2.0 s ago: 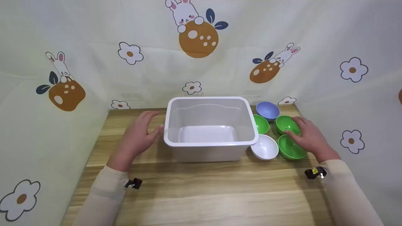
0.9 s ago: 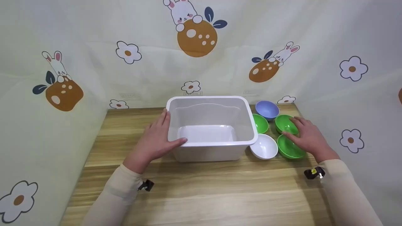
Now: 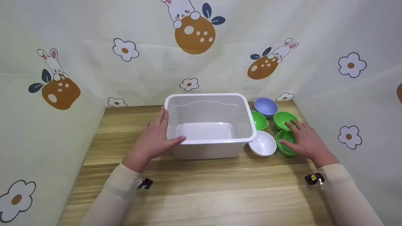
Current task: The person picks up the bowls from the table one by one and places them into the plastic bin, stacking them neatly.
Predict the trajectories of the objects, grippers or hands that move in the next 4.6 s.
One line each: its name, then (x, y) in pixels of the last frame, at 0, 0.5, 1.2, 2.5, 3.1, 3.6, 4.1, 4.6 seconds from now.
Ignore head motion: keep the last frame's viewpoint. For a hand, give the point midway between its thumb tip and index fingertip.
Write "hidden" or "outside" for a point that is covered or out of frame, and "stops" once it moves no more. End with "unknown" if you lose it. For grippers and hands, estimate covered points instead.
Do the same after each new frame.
green plastic bowl: (290, 144) (290, 144) (290, 142) (290, 129) (283, 117) (279, 111) (274, 106) (262, 102)
right hand: (280, 134) (278, 140) (279, 143) (285, 130) (277, 117) (273, 112) (268, 107) (257, 105)

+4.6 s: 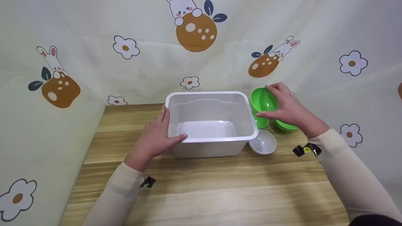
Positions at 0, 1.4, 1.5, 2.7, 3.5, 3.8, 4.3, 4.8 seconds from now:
green plastic bowl: (264, 100) (229, 98) (227, 98) (204, 102) (194, 109) (191, 111) (188, 114) (187, 119)
right hand: (258, 103) (224, 101) (222, 102) (198, 105) (190, 113) (188, 114) (185, 118) (183, 123)

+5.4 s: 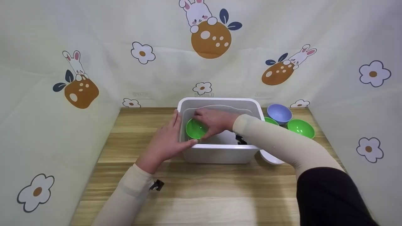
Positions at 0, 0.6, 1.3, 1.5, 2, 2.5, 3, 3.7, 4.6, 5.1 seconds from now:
right hand: (193, 131) (192, 133) (191, 135) (192, 136) (193, 135) (194, 133) (200, 124) (229, 108) (268, 121) (276, 132)

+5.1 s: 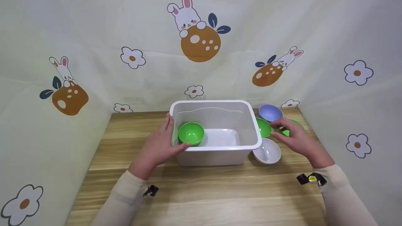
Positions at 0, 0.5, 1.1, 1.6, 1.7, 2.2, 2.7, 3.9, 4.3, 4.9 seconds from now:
white plastic bowl: (267, 151) (267, 151) (267, 151) (266, 153) (266, 152) (266, 152) (265, 152) (270, 150) (273, 145) (278, 136)
right hand: (268, 133) (269, 139) (267, 146) (264, 150) (264, 151) (263, 153) (263, 152) (266, 151) (270, 146) (274, 138)

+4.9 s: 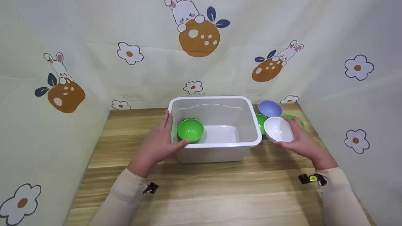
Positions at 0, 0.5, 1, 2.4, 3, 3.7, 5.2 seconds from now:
white plastic bowl: (279, 130) (283, 122) (281, 116) (260, 105) (248, 103) (232, 102) (207, 103)
right hand: (275, 133) (278, 125) (276, 119) (256, 109) (245, 106) (228, 105) (205, 107)

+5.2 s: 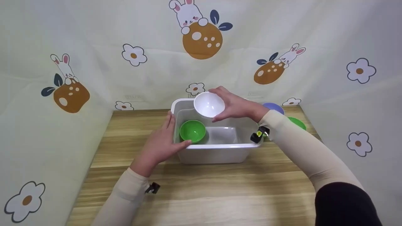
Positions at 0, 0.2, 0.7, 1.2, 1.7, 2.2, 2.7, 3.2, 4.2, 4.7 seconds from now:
white plastic bowl: (209, 105) (206, 106) (200, 110) (196, 113) (194, 117) (192, 122) (191, 124) (191, 126) (191, 131) (191, 131)
right hand: (207, 108) (204, 109) (198, 113) (195, 116) (192, 120) (190, 125) (189, 128) (189, 129) (191, 133) (191, 133)

